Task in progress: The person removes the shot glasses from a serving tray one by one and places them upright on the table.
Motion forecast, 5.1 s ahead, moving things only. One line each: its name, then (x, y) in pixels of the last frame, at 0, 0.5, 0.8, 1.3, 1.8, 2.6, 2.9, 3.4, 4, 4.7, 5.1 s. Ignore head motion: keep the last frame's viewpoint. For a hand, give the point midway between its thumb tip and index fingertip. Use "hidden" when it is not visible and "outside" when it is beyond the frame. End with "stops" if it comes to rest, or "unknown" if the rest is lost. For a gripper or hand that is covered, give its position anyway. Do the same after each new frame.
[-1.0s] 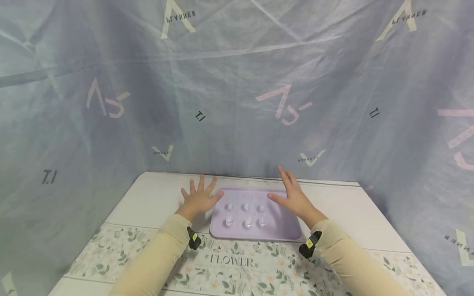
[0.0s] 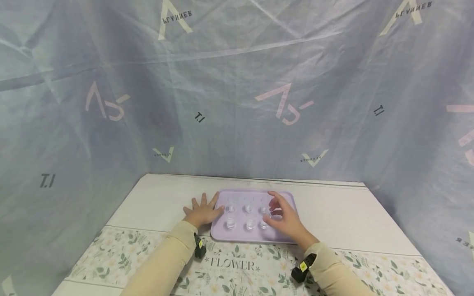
clear shot glass: (263, 222) (264, 222) (264, 222) (268, 218) (280, 213) (295, 203) (301, 201) (304, 202) stops
right hand: (267, 205) (265, 211) (265, 210) (268, 206) (279, 201) (295, 191) (301, 190) (304, 191) (305, 193) (305, 193) (300, 188)

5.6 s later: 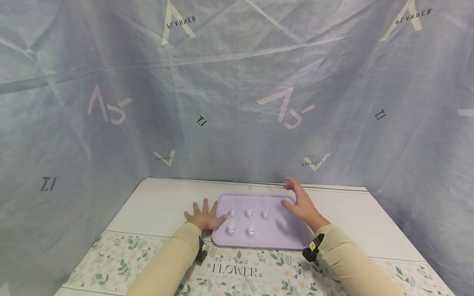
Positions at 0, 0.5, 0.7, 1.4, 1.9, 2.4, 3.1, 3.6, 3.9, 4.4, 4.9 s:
clear shot glass: (265, 211) (265, 211) (265, 211) (267, 210) (273, 209) (281, 210) (298, 212) (311, 213) (317, 212) stops
right hand: (283, 190) (271, 197) (268, 200) (268, 200) (274, 197) (283, 198) (299, 201) (312, 202) (319, 201) stops

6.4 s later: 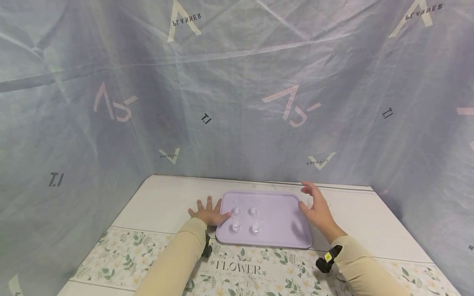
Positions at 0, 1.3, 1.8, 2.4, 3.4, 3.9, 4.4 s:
clear shot glass: (256, 226) (256, 226) (256, 225) (265, 222) (298, 220) (309, 221) (314, 221)
right hand: (303, 193) (258, 215) (257, 214) (267, 210) (301, 207) (312, 208) (318, 207)

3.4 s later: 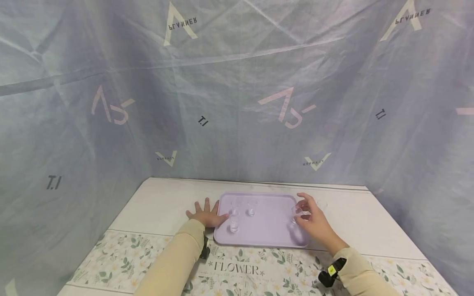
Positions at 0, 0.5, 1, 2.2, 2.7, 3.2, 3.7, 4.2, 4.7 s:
clear shot glass: (295, 220) (305, 220) (310, 220) stops
right hand: (297, 207) (309, 208) (315, 207) (313, 207) (294, 195) (270, 193) (255, 196) (251, 197) (257, 196)

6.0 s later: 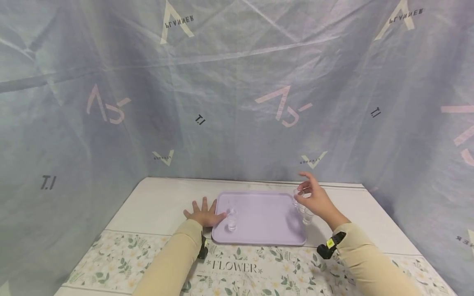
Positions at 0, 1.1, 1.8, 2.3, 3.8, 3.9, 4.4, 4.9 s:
clear shot glass: (298, 197) (323, 199) (322, 209) (321, 215) stops
right hand: (298, 186) (325, 186) (324, 198) (324, 203) (318, 194) (311, 192) (273, 193) (243, 206)

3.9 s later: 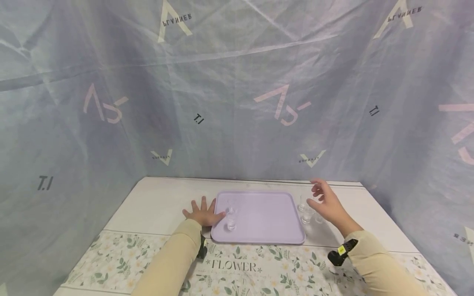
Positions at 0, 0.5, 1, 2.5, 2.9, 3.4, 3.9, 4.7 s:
clear shot glass: (231, 223) (231, 223) (231, 223) (256, 221) (274, 221) (290, 221) (303, 222) (312, 228)
right hand: (310, 191) (272, 193) (242, 205) (256, 208) (274, 207) (291, 208) (304, 209) (313, 216)

